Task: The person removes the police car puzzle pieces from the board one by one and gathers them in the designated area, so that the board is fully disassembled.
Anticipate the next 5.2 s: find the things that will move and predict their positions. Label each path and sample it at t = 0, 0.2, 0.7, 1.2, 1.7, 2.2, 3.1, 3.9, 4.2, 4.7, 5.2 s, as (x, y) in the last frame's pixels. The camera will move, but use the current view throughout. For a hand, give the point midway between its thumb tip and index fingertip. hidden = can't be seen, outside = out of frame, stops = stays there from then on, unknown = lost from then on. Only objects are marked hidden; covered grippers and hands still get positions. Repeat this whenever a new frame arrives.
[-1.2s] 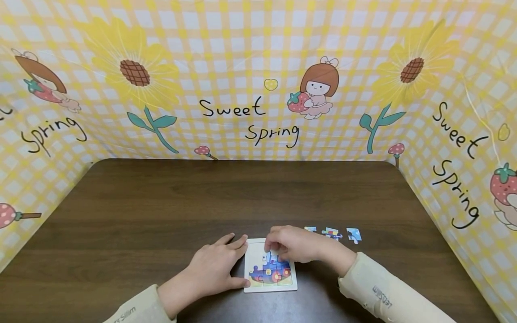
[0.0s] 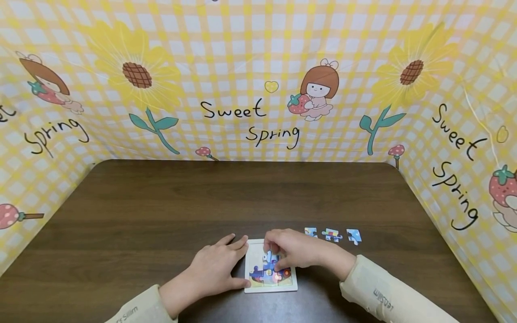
blue puzzle piece with white window and yellow tab: (270, 263) (270, 262) (269, 262) (272, 258) (293, 245) (317, 240) (336, 251) (337, 255) (337, 255) (337, 255) hidden
right hand: (261, 259) (261, 259) (260, 256) (263, 251) (283, 239) (309, 234) (326, 244) (326, 242) (317, 238) (290, 240) (271, 257)

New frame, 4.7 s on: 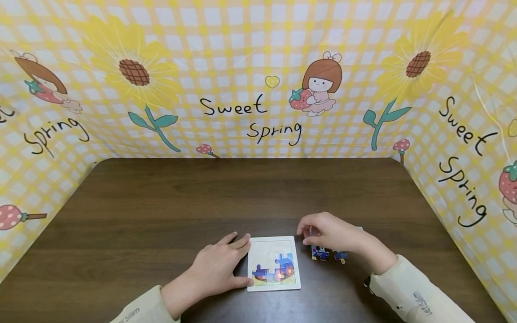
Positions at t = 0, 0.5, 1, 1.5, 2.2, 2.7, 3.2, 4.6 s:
blue puzzle edge piece: (285, 260) (284, 260) (285, 260) (284, 261) (285, 261) (285, 261) (285, 262) (332, 235)
right hand: (292, 238) (274, 256) (273, 262) (274, 262) (274, 261) (274, 261) (273, 258) (320, 231)

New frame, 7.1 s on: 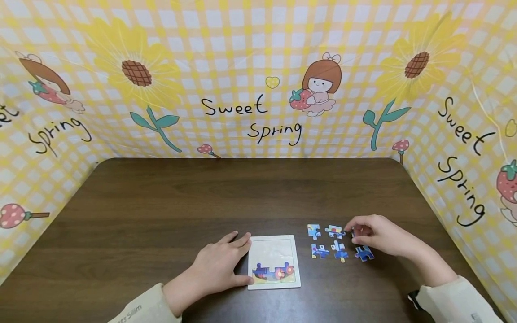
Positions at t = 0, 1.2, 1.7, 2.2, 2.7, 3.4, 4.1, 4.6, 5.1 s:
dark blue and yellow puzzle corner piece: (259, 274) (259, 274) (259, 274) (260, 273) (259, 272) (258, 273) (265, 270) (290, 261) (315, 264)
right hand: (337, 235) (256, 247) (253, 265) (255, 267) (254, 266) (252, 268) (257, 261) (281, 255) (307, 257)

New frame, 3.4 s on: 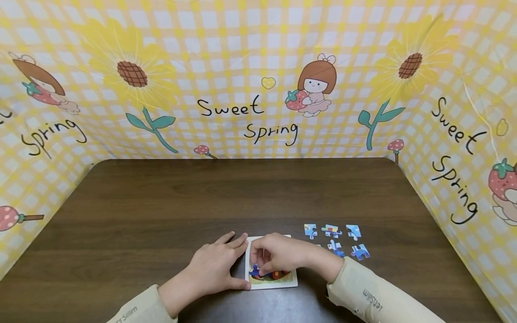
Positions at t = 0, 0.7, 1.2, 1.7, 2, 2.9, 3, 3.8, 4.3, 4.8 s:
dark blue and yellow puzzle corner piece: (255, 274) (262, 270) (287, 261) (311, 264) (319, 269) (322, 276) stops
right hand: (249, 268) (254, 261) (278, 255) (304, 256) (311, 262) (310, 256) (305, 254) (269, 265) (271, 269) (268, 269)

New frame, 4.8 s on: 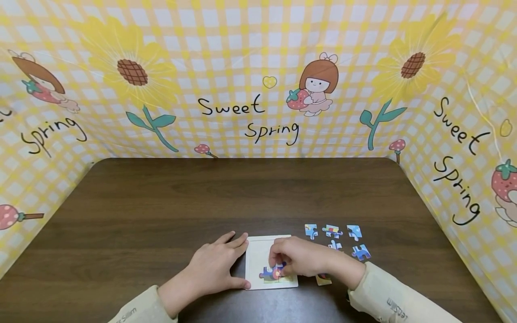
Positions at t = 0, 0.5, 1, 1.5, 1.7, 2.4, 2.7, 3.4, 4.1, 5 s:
blue and yellow puzzle edge piece with red light: (271, 275) (271, 275) (271, 273) (280, 266) (286, 261) (321, 258) (335, 263) (344, 273) stops
right hand: (269, 269) (266, 270) (265, 269) (272, 259) (279, 256) (313, 253) (326, 256) (335, 266) (334, 265) (288, 254)

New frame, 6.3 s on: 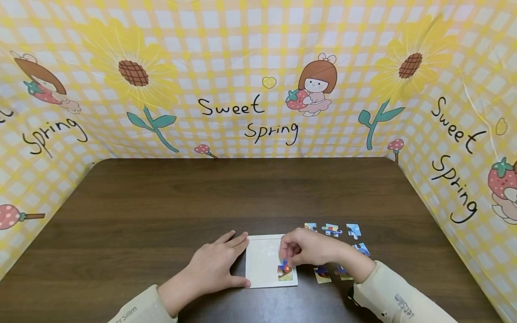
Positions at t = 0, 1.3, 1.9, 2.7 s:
blue and yellow puzzle corner piece with red light: (285, 271) (316, 256) (348, 257) (370, 270)
right hand: (277, 261) (307, 247) (338, 247) (359, 260)

